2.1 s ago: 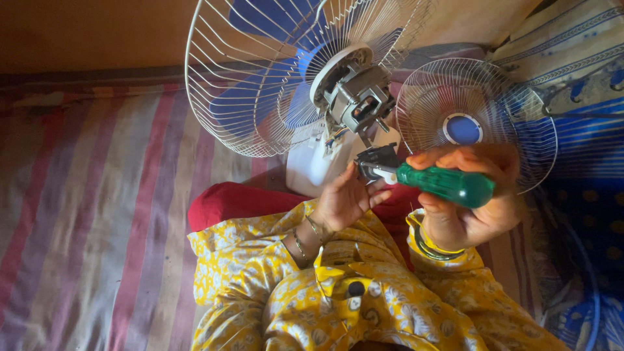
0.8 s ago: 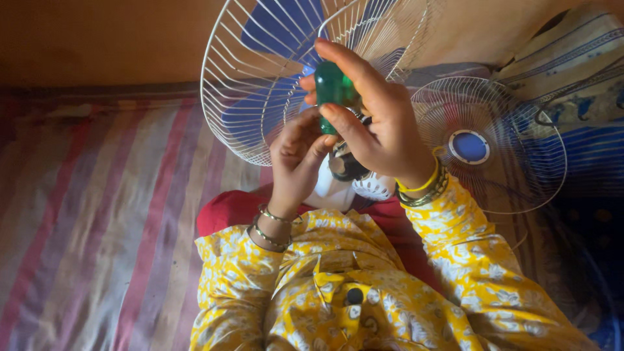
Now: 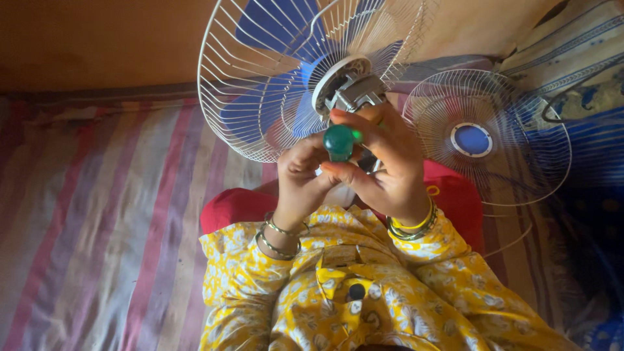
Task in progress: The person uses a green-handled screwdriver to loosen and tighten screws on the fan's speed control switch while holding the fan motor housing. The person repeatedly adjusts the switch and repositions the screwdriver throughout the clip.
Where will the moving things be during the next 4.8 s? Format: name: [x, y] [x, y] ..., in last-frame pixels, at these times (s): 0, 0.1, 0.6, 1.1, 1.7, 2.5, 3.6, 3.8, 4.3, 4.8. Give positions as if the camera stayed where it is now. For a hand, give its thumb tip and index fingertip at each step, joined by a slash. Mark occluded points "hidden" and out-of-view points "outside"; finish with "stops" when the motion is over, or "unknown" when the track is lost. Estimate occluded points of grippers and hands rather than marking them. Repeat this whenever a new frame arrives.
green-handled screwdriver: [338, 146] [340, 148] [348, 156] [390, 158] [451, 158] [452, 151] [478, 136] [479, 140] [473, 144] [472, 141]
black switch box with white knob: hidden hidden hidden hidden [367, 149] [370, 146] [379, 145] stops
left hand: [345, 172]/[342, 139] [348, 175]/[344, 153] [376, 172]/[363, 154] [396, 168]/[390, 143] [351, 181]/[359, 182] [370, 164]/[373, 162] [374, 166]/[375, 167] stops
right hand: [322, 164]/[336, 110] [329, 166]/[341, 118] [344, 173]/[354, 134] [373, 168]/[394, 137] [454, 164]/[475, 142] [456, 153]/[474, 133] [495, 139]/[515, 117] [497, 143]/[520, 121] [490, 149]/[510, 122] [489, 146]/[509, 120]

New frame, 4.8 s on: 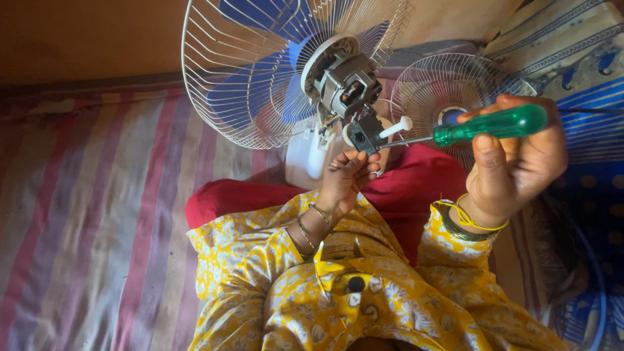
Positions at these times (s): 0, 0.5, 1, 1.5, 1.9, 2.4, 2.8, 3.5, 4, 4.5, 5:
green-handled screwdriver: [466, 131] [446, 137] [381, 177] [401, 175] [366, 172] [363, 178] [368, 177] [355, 153] [410, 160] [387, 172] [392, 175]
black switch box with white knob: [366, 133] [357, 138] [353, 140] [345, 135] [343, 134] [341, 129] [337, 129] [340, 122] [345, 117] [347, 124] [351, 118]
left hand: [360, 154]/[360, 155] [350, 159]/[352, 159] [352, 179]/[346, 148] [368, 184]/[367, 158] [344, 179]/[341, 147] [345, 184]/[344, 153] [356, 186]/[349, 158] [355, 173]/[351, 147] [381, 169]/[391, 132] [364, 176]/[370, 144] [364, 177]/[364, 144]
right hand: [484, 136]/[505, 108] [452, 143]/[509, 103] [382, 191]/[390, 176] [381, 189]/[424, 155] [360, 183]/[372, 145] [357, 190]/[371, 154] [351, 188]/[375, 153] [352, 165]/[368, 121] [402, 176]/[459, 157] [383, 187]/[428, 165] [392, 191]/[430, 171]

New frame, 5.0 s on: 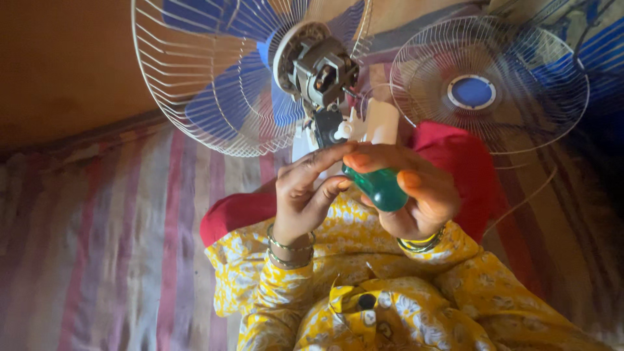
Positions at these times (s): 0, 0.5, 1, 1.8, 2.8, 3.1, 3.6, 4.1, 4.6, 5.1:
green-handled screwdriver: [371, 183] [379, 176] [381, 167] [365, 185] [361, 187] [368, 183] [345, 175] [358, 171] [385, 167] [373, 158]
left hand: [352, 182]/[346, 147] [337, 170]/[336, 143] [316, 157]/[318, 136] [356, 184]/[349, 154] [364, 182]/[364, 146] [365, 182]/[364, 140] [351, 170]/[343, 140] [355, 174]/[346, 130] [271, 141]/[267, 129] [308, 145]/[310, 129]
right hand: [378, 198]/[407, 176] [428, 169]/[393, 155] [385, 186]/[429, 160] [364, 199]/[385, 163] [358, 202]/[372, 172] [358, 194]/[382, 163] [337, 181]/[350, 148] [339, 182]/[361, 143] [373, 173]/[420, 134] [360, 166]/[395, 128]

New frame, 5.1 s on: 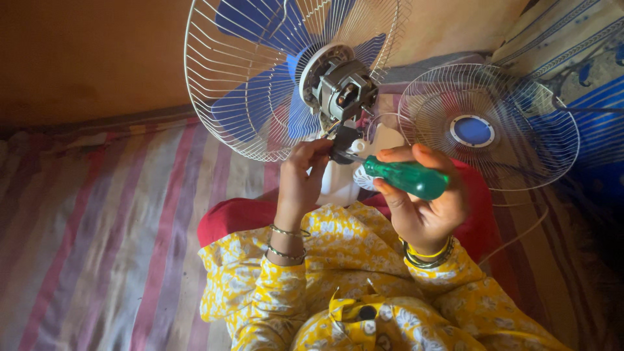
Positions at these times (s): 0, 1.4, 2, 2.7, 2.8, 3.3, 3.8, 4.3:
green-handled screwdriver: [394, 173] [383, 197] [378, 202] [385, 152] [388, 142] [386, 158] [374, 191] [373, 210]
black switch box with white knob: [343, 143] [347, 138] [346, 141] [343, 132] [341, 130] [342, 129] [348, 133] [348, 133]
left hand: [324, 158]/[328, 143] [356, 180]/[367, 161] [357, 183]/[363, 172] [360, 163]/[361, 153] [362, 156]/[363, 149] [359, 162]/[360, 150] [354, 172]/[363, 160] [365, 179]/[370, 160]
right hand: [379, 178]/[419, 147] [360, 200]/[391, 174] [357, 210]/[386, 185] [366, 159]/[384, 124] [373, 152]/[386, 110] [361, 162]/[384, 128] [354, 196]/[376, 171] [343, 213]/[372, 191]

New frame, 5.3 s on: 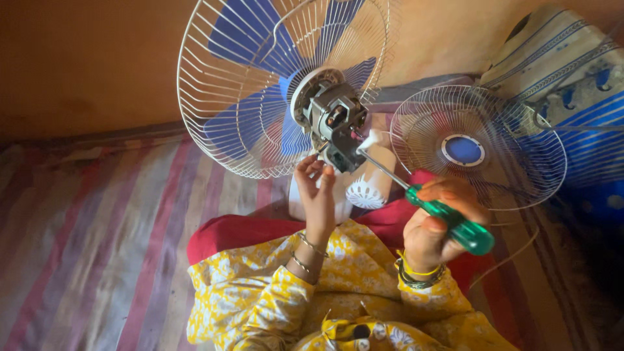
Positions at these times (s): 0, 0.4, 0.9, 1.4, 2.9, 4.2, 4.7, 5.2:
green-handled screwdriver: [429, 205] [433, 208] [428, 210] [422, 208] [378, 196] [378, 234] [372, 235] [365, 220]
left hand: [329, 168]/[315, 158] [332, 169]/[340, 168] [336, 169]/[347, 163] [333, 170]/[342, 172] [319, 167]/[329, 163] [354, 196]/[358, 182] [358, 211]/[358, 188] [358, 211]/[360, 178]
right hand: [433, 228]/[448, 201] [438, 227]/[454, 198] [431, 229]/[448, 198] [425, 230]/[441, 198] [363, 203]/[385, 172] [356, 254]/[374, 220] [372, 241]/[374, 217] [362, 225]/[376, 205]

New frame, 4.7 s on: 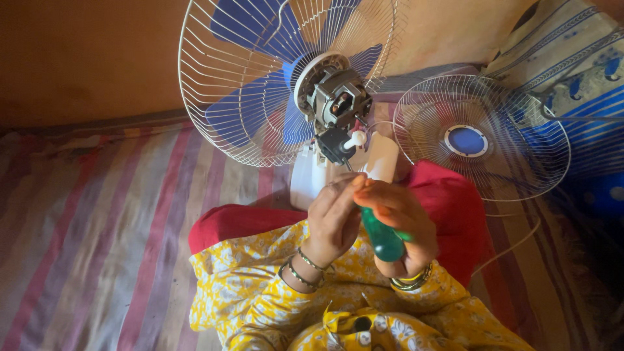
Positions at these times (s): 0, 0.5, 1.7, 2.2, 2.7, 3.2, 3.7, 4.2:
green-handled screwdriver: [376, 226] [369, 211] [308, 100] [342, 166] [330, 195] [342, 184] [351, 178] [361, 182]
black switch box with white knob: [336, 144] [336, 144] [322, 152] [314, 138] [323, 144] stops
left hand: [362, 202]/[362, 179] [361, 203]/[364, 169] [318, 142]/[305, 115] [336, 174]/[327, 148] [328, 190]/[318, 154] [333, 185]/[322, 154] [342, 182]/[334, 153] [351, 187]/[341, 157]
right hand: [376, 232]/[378, 208] [366, 217]/[380, 197] [297, 130]/[309, 105] [316, 185]/[332, 143] [329, 205]/[337, 173] [336, 193]/[348, 162] [343, 184]/[357, 155] [353, 193]/[387, 160]

